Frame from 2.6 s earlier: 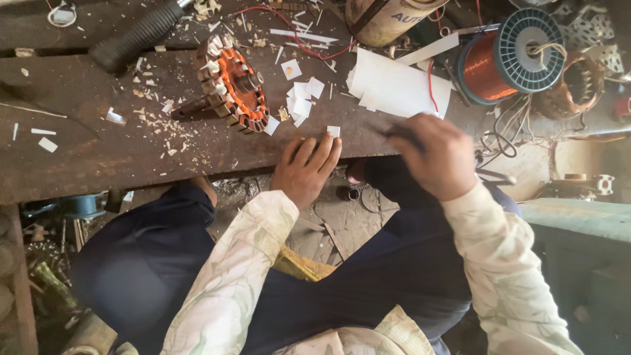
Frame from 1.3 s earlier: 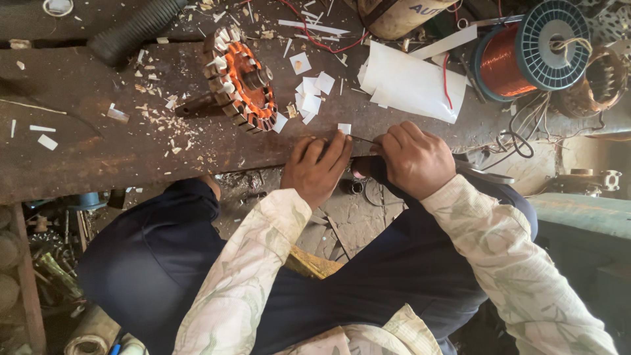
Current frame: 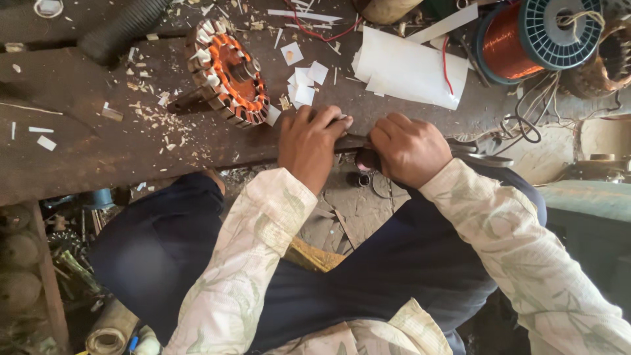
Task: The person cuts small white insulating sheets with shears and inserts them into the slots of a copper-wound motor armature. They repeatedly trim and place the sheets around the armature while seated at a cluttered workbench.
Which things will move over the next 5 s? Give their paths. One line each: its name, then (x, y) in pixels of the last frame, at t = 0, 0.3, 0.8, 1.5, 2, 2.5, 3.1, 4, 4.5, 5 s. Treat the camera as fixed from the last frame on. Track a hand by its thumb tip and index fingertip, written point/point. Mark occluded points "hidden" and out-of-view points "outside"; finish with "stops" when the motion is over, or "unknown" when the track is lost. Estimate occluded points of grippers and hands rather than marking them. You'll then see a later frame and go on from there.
large metal shears: (419, 150) (442, 150) (453, 118) (418, 146) (418, 149) (415, 158) (415, 142) (452, 142) (385, 59) (400, 64)
small white insulating paper piece: (343, 118) (342, 119) (340, 114) (340, 117) (341, 120) (338, 122) (340, 124) (337, 118) (328, 131) (334, 128)
left hand: (333, 132)/(349, 120) (343, 130)/(348, 112) (343, 118)/(346, 91) (337, 138)/(338, 124) (339, 158)/(340, 131) (340, 161)/(340, 133) (336, 158)/(341, 131) (347, 146)/(343, 122) (334, 154)/(333, 144) (327, 150)/(330, 134)
right hand: (372, 152)/(382, 141) (398, 141)/(410, 138) (424, 112)/(447, 117) (376, 129)/(383, 127) (368, 140)/(379, 135) (373, 146)/(378, 142) (378, 128)/(376, 121) (399, 132)/(399, 128) (367, 77)/(369, 50) (357, 127)/(352, 112)

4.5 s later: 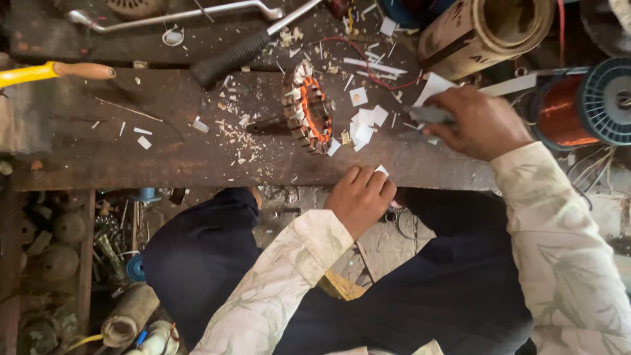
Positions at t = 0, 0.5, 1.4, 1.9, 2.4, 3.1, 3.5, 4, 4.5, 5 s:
small white insulating paper piece: (382, 172) (389, 170) (369, 172) (360, 192) (356, 179) (345, 171) (357, 189) (247, 207) (279, 180) (311, 154)
left hand: (384, 194)/(385, 185) (378, 189)/(384, 175) (362, 173)/(361, 163) (353, 193)/(353, 185) (349, 182)/(348, 176) (200, 236)/(188, 221) (117, 267)/(104, 263) (149, 295)/(138, 296) (128, 295)/(105, 300) (292, 173)/(262, 126)
right hand: (426, 130)/(432, 106) (414, 174)/(412, 160) (382, 174)/(385, 164) (364, 205)/(365, 187) (364, 186)/(365, 168) (355, 179)/(354, 163) (369, 194)/(366, 182) (264, 214)/(254, 198) (109, 312)/(83, 305) (322, 159)/(320, 146)

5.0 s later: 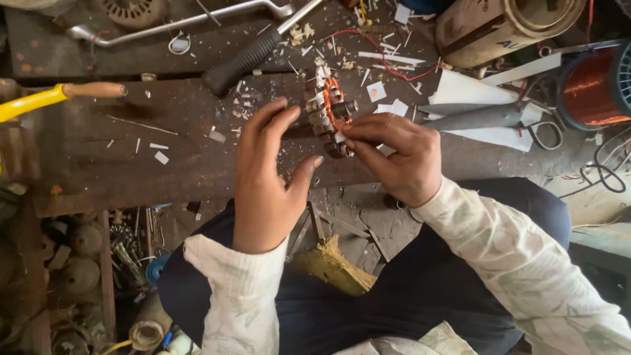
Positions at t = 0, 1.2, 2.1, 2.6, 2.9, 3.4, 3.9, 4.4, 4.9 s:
copper-wound motor armature: (329, 111) (318, 85) (322, 89) stops
small white insulating paper piece: (340, 137) (329, 109) (321, 113) (321, 115) (324, 118) hidden hidden hidden hidden
small white insulating paper piece: (363, 132) (363, 132) (363, 132) (363, 132) (363, 132) (363, 132) (360, 162) (436, 139) (427, 144)
left hand: (322, 157)/(295, 107) (321, 130)/(292, 79) (309, 123)/(309, 109) (310, 126)/(307, 114) (315, 132)/(311, 117) (339, 134)/(314, 108) (319, 120)/(287, 93) (401, 160)/(391, 132) (389, 153)/(388, 139)
right hand: (352, 142)/(350, 128) (345, 124)/(339, 84) (336, 115)/(337, 105) (333, 116)/(337, 106) (339, 116)/(340, 108) (353, 157)/(355, 133) (362, 186)/(353, 172) (426, 146)/(420, 121) (435, 152)/(421, 130)

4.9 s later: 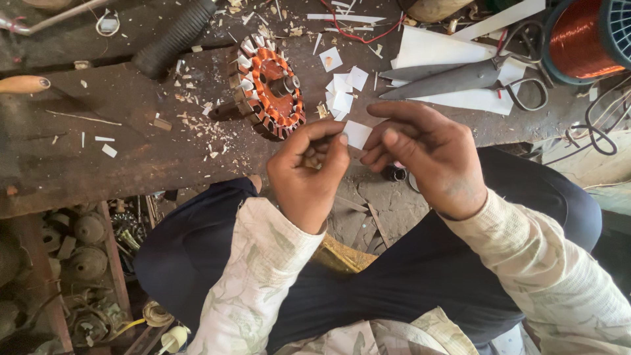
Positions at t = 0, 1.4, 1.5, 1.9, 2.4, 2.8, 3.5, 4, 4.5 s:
small white insulating paper piece: (356, 134) (383, 147) (390, 152) (405, 149) (421, 133) (399, 136) (406, 150) (405, 125) (406, 133)
left hand: (344, 141)/(341, 126) (378, 157)/(378, 142) (383, 155)/(383, 144) (394, 152)/(392, 146) (413, 136)/(411, 127) (392, 136)/(392, 130) (399, 150)/(399, 147) (387, 135)/(384, 125) (395, 139)/(394, 126)
right hand: (389, 136)/(374, 113) (395, 153)/(402, 146) (398, 158)/(405, 152) (405, 155)/(415, 144) (434, 134)/(436, 134) (410, 139)/(416, 135) (405, 150)/(414, 139) (416, 128)/(423, 117) (412, 141)/(419, 132)

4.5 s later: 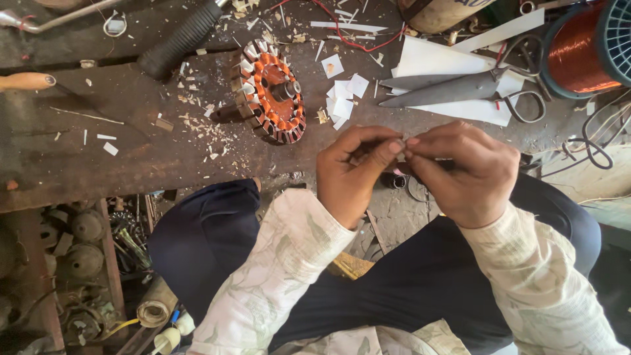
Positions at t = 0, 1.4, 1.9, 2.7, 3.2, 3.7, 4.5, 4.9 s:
large metal shears: (465, 87) (465, 87) (465, 87) (482, 90) (502, 152) (483, 155) (470, 161) (475, 165)
small white insulating paper piece: (405, 142) (393, 155) (402, 165) (373, 131) (375, 131) (373, 131) (374, 131) (371, 137)
left hand: (395, 148)/(394, 134) (386, 152)/(384, 150) (397, 162)/(393, 160) (383, 166)/(377, 138) (366, 163)/(378, 141) (372, 165)/(376, 143) (374, 157)/(376, 144) (377, 153)/(373, 146)
right hand: (411, 151)/(418, 142) (402, 158)/(408, 152) (408, 164)/(412, 156) (438, 90)/(437, 70) (449, 150)/(429, 134) (428, 163)/(426, 144) (411, 165)/(425, 155) (420, 171)/(422, 155)

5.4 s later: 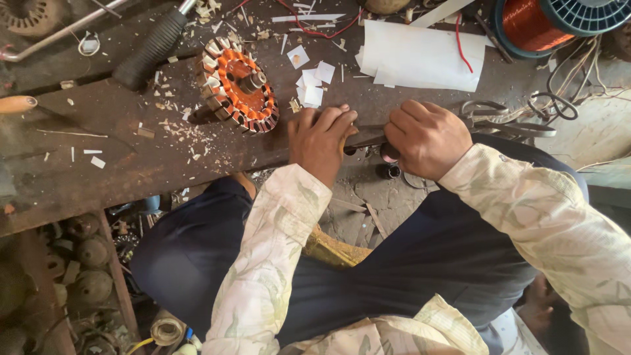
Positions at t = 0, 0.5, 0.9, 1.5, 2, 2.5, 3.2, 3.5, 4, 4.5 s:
large metal shears: (449, 126) (463, 121) (460, 117) (442, 114) (451, 113) (445, 110) (444, 118) (442, 126) (386, 87) (374, 92)
small white insulating paper piece: (349, 115) (347, 117) (341, 115) (341, 107) (344, 106) (347, 110) (345, 103) (341, 104) (338, 136) (331, 148)
left hand: (354, 128)/(355, 112) (356, 127)/(342, 117) (340, 136)/(344, 117) (359, 144)/(345, 117) (360, 147)/(350, 118) (356, 151)/(353, 121) (351, 121)/(354, 101) (358, 135)/(352, 105) (337, 155)/(341, 143) (324, 154)/(313, 143)
right hand: (395, 154)/(400, 138) (423, 138)/(411, 126) (386, 151)/(406, 121) (382, 147)/(395, 119) (389, 145)/(397, 120) (396, 132)/(394, 116) (396, 141)/(398, 123) (398, 140)/(401, 129) (351, 106)/(362, 65) (331, 134)/(328, 127)

